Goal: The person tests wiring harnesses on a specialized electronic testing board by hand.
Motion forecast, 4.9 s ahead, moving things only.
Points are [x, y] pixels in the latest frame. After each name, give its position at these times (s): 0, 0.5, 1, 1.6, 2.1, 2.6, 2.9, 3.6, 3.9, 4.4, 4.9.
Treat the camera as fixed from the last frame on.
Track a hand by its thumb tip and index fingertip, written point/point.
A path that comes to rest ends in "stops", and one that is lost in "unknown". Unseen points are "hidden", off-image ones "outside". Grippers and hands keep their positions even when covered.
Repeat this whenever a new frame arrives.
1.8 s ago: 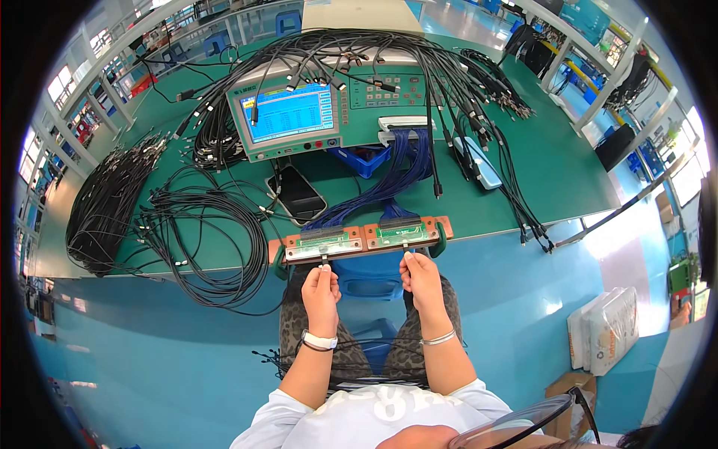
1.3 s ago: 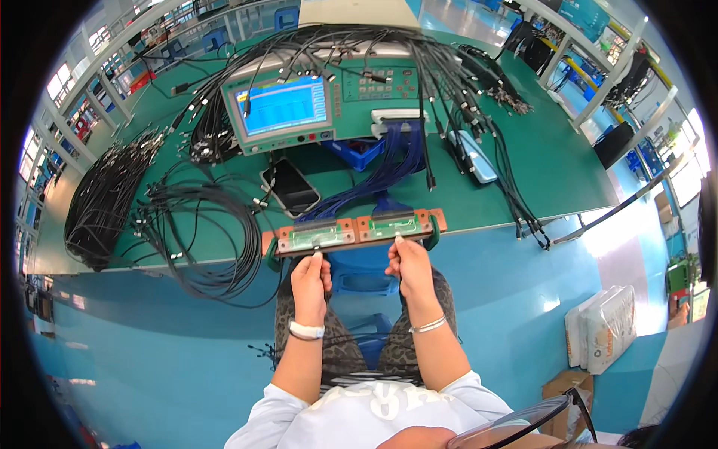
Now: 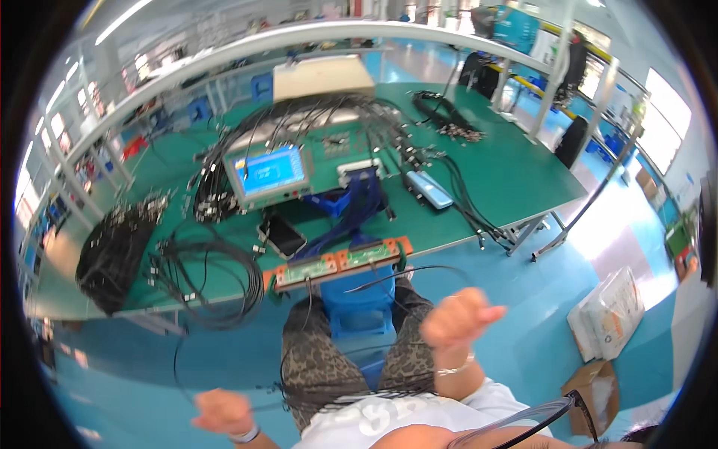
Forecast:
black cable with metal plugs: [348, 395] [348, 395] [348, 395] [364, 348] [359, 372] [354, 378] [351, 377] [355, 383] [368, 375] hidden hidden
black cable with metal plugs: [314, 320] [378, 379] [377, 374] [367, 376] [362, 353] [350, 334] [349, 330] [352, 336] [381, 360] stops
left hand: [188, 410]/[211, 417] [168, 367]/[175, 362] [179, 349]/[190, 352] [303, 287]/[313, 297] [303, 290]/[312, 299] [312, 293]/[320, 305] [305, 290]/[313, 304] [301, 289]/[310, 301] [287, 301]/[291, 315] [220, 328]/[237, 340] [276, 358]/[283, 380]
right hand: [503, 307]/[482, 318] [562, 324]/[557, 320] [548, 294]/[541, 289] [380, 263]/[372, 272] [368, 286]/[362, 296] [372, 276]/[366, 285] [370, 273]/[363, 282] [375, 276]/[376, 281] [463, 296]/[460, 280] [477, 311]/[485, 304] [338, 346]/[320, 349]

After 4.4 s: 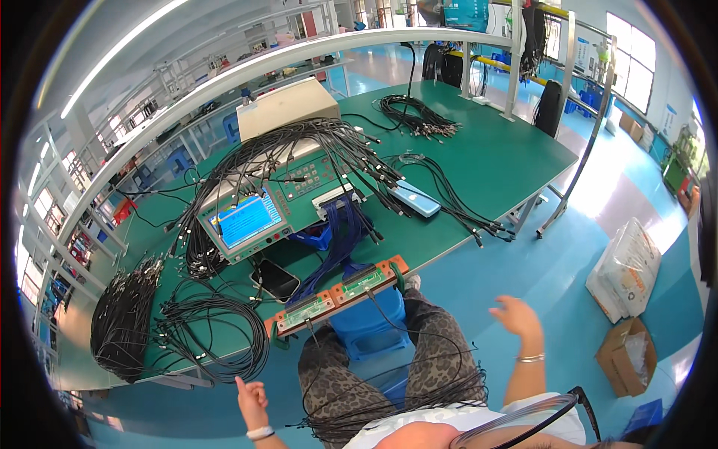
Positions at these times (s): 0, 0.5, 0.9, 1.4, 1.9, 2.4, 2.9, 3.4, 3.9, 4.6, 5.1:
black cable with metal plugs: [398, 395] [398, 395] [398, 395] [398, 395] [398, 395] [398, 395] [386, 368] [380, 397] [374, 401] stops
black cable with metal plugs: hidden [251, 399] [271, 399] [374, 382] [396, 405] [390, 413] [385, 407] [377, 389] [364, 367] [371, 363] [373, 365]
left hand: [238, 379]/[258, 388] [295, 402]/[306, 422] [231, 387]/[233, 385] [216, 362]/[225, 365] [179, 415]/[180, 405] [199, 401]/[206, 402] [298, 337]/[312, 341] [302, 330]/[313, 337] [311, 331]/[321, 342] [308, 330]/[320, 339] [306, 327]/[319, 336]
right hand: [494, 312]/[501, 301] [352, 382]/[337, 386] [408, 320]/[397, 349] [579, 283]/[569, 289] [590, 304]/[585, 299] [563, 279]/[555, 280] [371, 290]/[366, 299] [369, 302]/[367, 314] [373, 304]/[374, 314] [374, 303]/[373, 312] [375, 297]/[377, 310]

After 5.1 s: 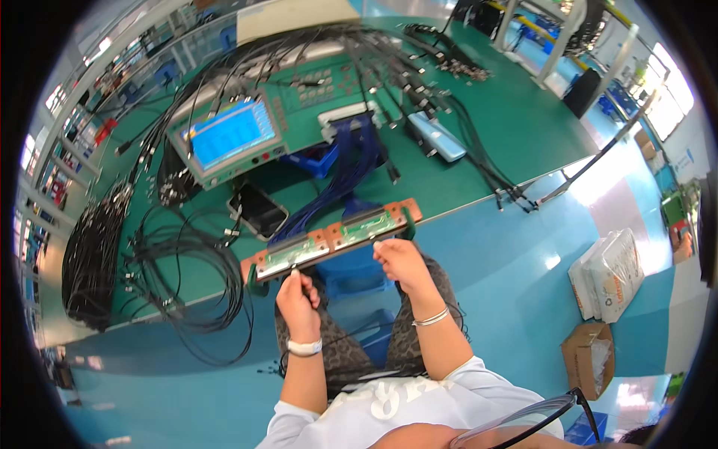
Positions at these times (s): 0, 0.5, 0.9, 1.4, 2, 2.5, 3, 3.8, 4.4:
black cable with metal plugs: [368, 373] [375, 370] [380, 358] hidden hidden hidden hidden hidden hidden
black cable with metal plugs: [370, 331] [371, 380] [371, 380] [371, 380] [371, 380] [371, 380] [371, 380] [371, 380] [378, 370]
black cable with metal plugs: hidden hidden hidden [204, 349] [238, 349] [368, 373] [408, 391] [372, 390] [382, 383]
left hand: [292, 272]/[305, 284] [278, 324]/[278, 327] [248, 395]/[244, 397] [214, 370]/[220, 358] [194, 389]/[203, 386] [217, 366]/[215, 361] [207, 428]/outside [142, 408]/[144, 396] [286, 283]/[296, 293]
right hand: [376, 244]/[376, 259] [448, 259]/[444, 256] [529, 351]/[532, 346] [423, 309]/[409, 312] [351, 290]/[351, 307] [629, 386]/[617, 390] [586, 367]/[553, 383] [596, 286]/[595, 280] [393, 238]/[385, 252]

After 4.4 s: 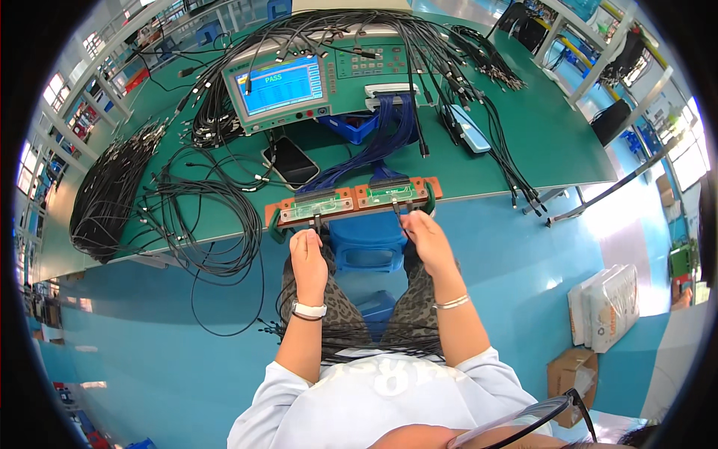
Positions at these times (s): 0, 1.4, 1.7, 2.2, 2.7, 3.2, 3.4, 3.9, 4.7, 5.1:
black cable with metal plugs: [376, 354] [374, 322] [377, 322] [367, 332] [367, 332] [367, 332] [367, 332] [369, 332] [372, 333] [366, 336]
black cable with metal plugs: hidden hidden hidden hidden [227, 361] [362, 351] [369, 351] [368, 351] [372, 316] [371, 313]
left hand: [309, 230]/[315, 243] [317, 227]/[328, 241] [313, 222]/[324, 235] [217, 350]/[219, 351] [218, 403]/[246, 395] [155, 342]/[161, 339] [165, 336]/[170, 332] [298, 247]/[304, 265] [314, 221]/[326, 233] [314, 227]/[323, 240]
right hand: [417, 208]/[406, 220] [404, 216]/[398, 229] [491, 237]/[489, 235] [568, 298]/[570, 297] [385, 246]/[348, 267] [580, 294]/[575, 294] [585, 307]/[579, 305] [407, 205]/[396, 213] [398, 215]/[391, 227] [399, 212]/[391, 224]

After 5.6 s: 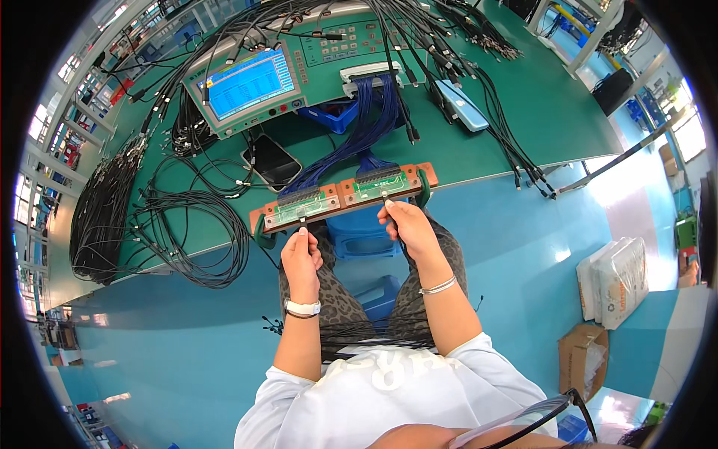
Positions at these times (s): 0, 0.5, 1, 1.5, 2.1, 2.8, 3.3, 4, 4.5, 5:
black cable with metal plugs: [370, 320] [369, 316] [381, 336] [381, 336] [381, 336] [381, 336] [381, 336] [370, 326] [371, 334] [370, 336]
black cable with metal plugs: hidden hidden hidden [279, 251] [270, 356] [391, 339] [382, 361] [369, 339] [367, 325] [370, 320]
left hand: [303, 229]/[312, 243] [303, 229]/[313, 243] [271, 278]/[277, 285] [264, 257]/[283, 269] [269, 393]/[274, 393] [150, 332]/[152, 326] [232, 290]/[236, 281] [299, 224]/[312, 235] [308, 230]/[324, 236] [303, 230]/[318, 236]
right hand: [390, 201]/[382, 217] [388, 204]/[381, 217] [551, 258]/[562, 241] [472, 390]/[466, 392] [306, 366]/[278, 352] [608, 290]/[607, 283] [524, 232]/[513, 233] [391, 214]/[383, 230] [389, 207]/[381, 224] [391, 207]/[384, 226]

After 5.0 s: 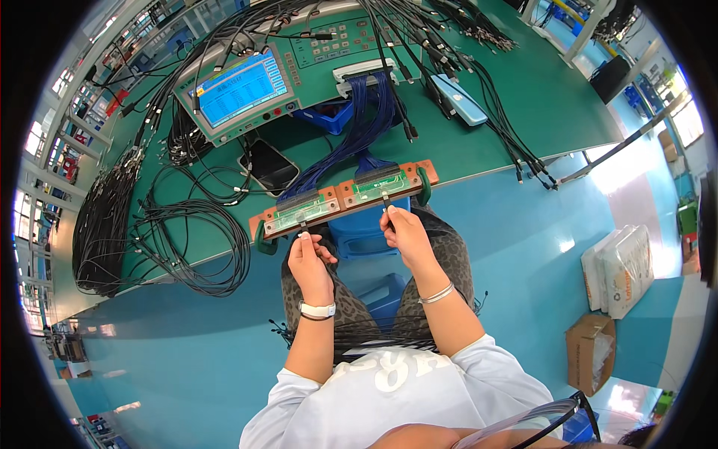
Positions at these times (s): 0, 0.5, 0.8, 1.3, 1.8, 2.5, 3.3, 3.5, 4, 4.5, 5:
black cable with metal plugs: [376, 320] [379, 313] [386, 320] [386, 320] [386, 320] [386, 320] [384, 326] [378, 334] stops
black cable with metal plugs: hidden hidden hidden [219, 288] [231, 317] [367, 352] [373, 352] [371, 350] [375, 347] [373, 342] [374, 335]
left hand: [304, 234]/[320, 239] [301, 226]/[313, 234] [250, 318]/[251, 316] [221, 290]/[236, 291] [269, 331]/[275, 336] [180, 325]/[182, 325] [289, 234]/[301, 236] [297, 225]/[311, 230] [312, 239]/[327, 249] unknown
right hand: [392, 206]/[386, 225] [394, 198]/[388, 215] [521, 258]/[520, 254] [545, 262]/[549, 256] [283, 287]/[267, 301] [626, 291]/[620, 293] [386, 188]/[379, 202] [390, 206]/[381, 223] [390, 206]/[383, 222] [396, 204]/[388, 220] [392, 200]/[387, 218]

